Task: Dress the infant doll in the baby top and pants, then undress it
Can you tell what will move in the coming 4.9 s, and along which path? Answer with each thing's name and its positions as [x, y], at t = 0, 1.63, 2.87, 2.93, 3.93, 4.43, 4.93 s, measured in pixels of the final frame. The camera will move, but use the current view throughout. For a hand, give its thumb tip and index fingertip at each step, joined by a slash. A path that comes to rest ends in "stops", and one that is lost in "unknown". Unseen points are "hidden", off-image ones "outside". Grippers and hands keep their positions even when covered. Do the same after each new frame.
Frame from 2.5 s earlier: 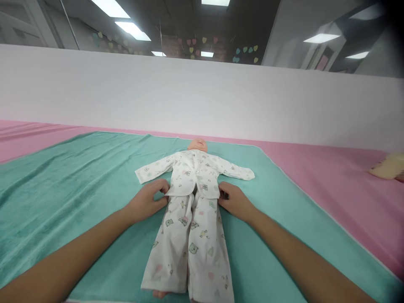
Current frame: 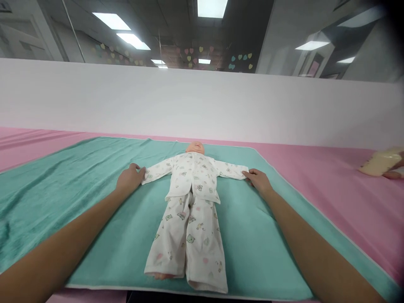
right hand: [244, 171]/[247, 177] [239, 176]/[243, 180] [254, 171]/[260, 177] [252, 172]/[258, 176] [234, 174]/[235, 164] [231, 177]/[235, 166] [230, 180]/[238, 166]

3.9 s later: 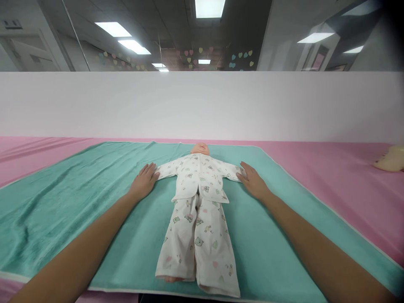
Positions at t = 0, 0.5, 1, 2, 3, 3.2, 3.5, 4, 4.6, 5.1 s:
white patterned baby pants: [196, 241] [196, 241] [196, 241] [196, 241] [196, 241] [196, 241] [196, 241] [196, 235] [202, 234] [201, 236]
left hand: [158, 174]/[156, 165] [160, 175]/[152, 165] [160, 176]/[152, 166] [156, 182]/[147, 171] [149, 186]/[142, 170] [152, 203]/[144, 179] [178, 284]/[177, 242] [182, 276]/[185, 243] [199, 284]/[205, 264] [181, 283]/[192, 274]
right hand: [239, 174]/[240, 163] [237, 177]/[240, 166] [236, 181]/[243, 166] [245, 183]/[249, 172] [261, 186]/[259, 180] [262, 197]/[259, 188] [228, 293]/[219, 258] [218, 270]/[206, 247] [226, 283]/[212, 280] [233, 287]/[220, 275]

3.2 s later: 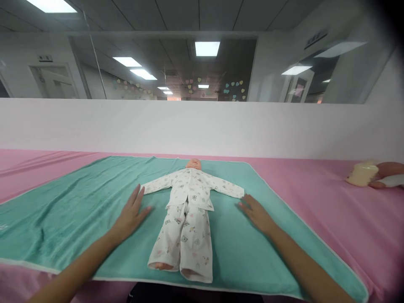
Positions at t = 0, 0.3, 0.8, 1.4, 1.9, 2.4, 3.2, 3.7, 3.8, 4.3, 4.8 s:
white patterned baby pants: [183, 241] [183, 241] [183, 236] [188, 235] [186, 234] [190, 235] [191, 234] [190, 238] stops
left hand: [149, 209]/[144, 189] [165, 272]/[166, 235] [169, 267]/[172, 239] [181, 270]/[187, 256] [166, 257]/[174, 253] [173, 269]/[168, 239] [169, 265]/[180, 245] [160, 270]/[165, 248] [160, 259]/[165, 240] [170, 205]/[168, 209] [168, 208]/[166, 215]
right hand: [239, 205]/[240, 199] [203, 279]/[198, 251] [198, 263]/[189, 243] [200, 267]/[191, 266] [203, 265]/[193, 253] [197, 270]/[206, 259] [199, 268]/[202, 275] [207, 279]/[209, 288] [209, 267]/[209, 275] [209, 207]/[209, 207] [210, 214]/[216, 221]

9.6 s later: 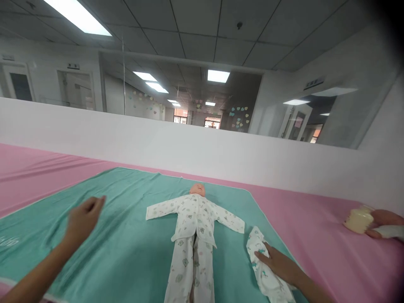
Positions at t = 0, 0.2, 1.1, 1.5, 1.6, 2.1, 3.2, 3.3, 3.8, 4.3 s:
bundle of teal-printed white baby clothes: [268, 269] [271, 262] [280, 261] stops
left hand: [105, 200]/[99, 214] [163, 202]/[159, 211] [196, 196]/[200, 197] unknown
right hand: [263, 252]/[264, 244] [246, 221]/[247, 217] [199, 193]/[201, 200] [201, 193]/[202, 200] [203, 193]/[203, 201] [204, 205]/[205, 212] [205, 210]/[207, 215] [205, 210]/[207, 215] [208, 212]/[209, 218] [199, 225]/[203, 227]

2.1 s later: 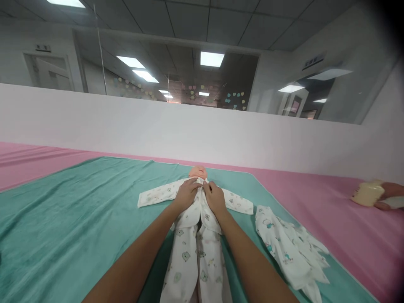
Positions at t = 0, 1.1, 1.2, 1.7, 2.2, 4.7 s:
right hand: [205, 184]/[207, 192] [208, 190]/[209, 196] [208, 190]/[210, 196] [211, 192]/[213, 198] [201, 206]/[206, 210] [251, 205]/[255, 210]

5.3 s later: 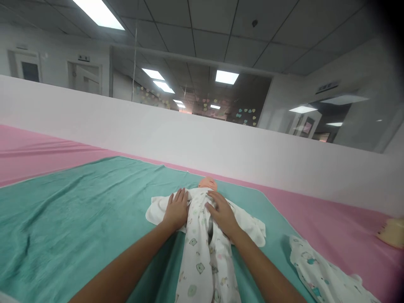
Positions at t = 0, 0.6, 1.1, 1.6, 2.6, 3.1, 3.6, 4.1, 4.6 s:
infant doll: [203, 204] [204, 207] [205, 208] [212, 206] [214, 207] [216, 205] [214, 207] [206, 207] [202, 204]
white patterned baby top: [205, 215] [203, 215] [203, 214] [204, 215] [209, 218] [210, 215] [221, 221] [227, 222] [228, 223]
left hand: [189, 203]/[190, 192] [182, 199]/[182, 196] [172, 196]/[178, 189] [174, 202]/[180, 194] [182, 202]/[175, 202] [187, 199]/[183, 198] [239, 210]/[237, 205] [224, 210]/[226, 202] [230, 216]/[233, 210]
right hand: [209, 204]/[207, 196] [186, 201]/[183, 197] [186, 201]/[183, 193] [195, 198]/[194, 191] [238, 212]/[235, 202] [264, 216]/[266, 222] [268, 218]/[266, 222] [281, 217]/[276, 220] [275, 214]/[272, 218]

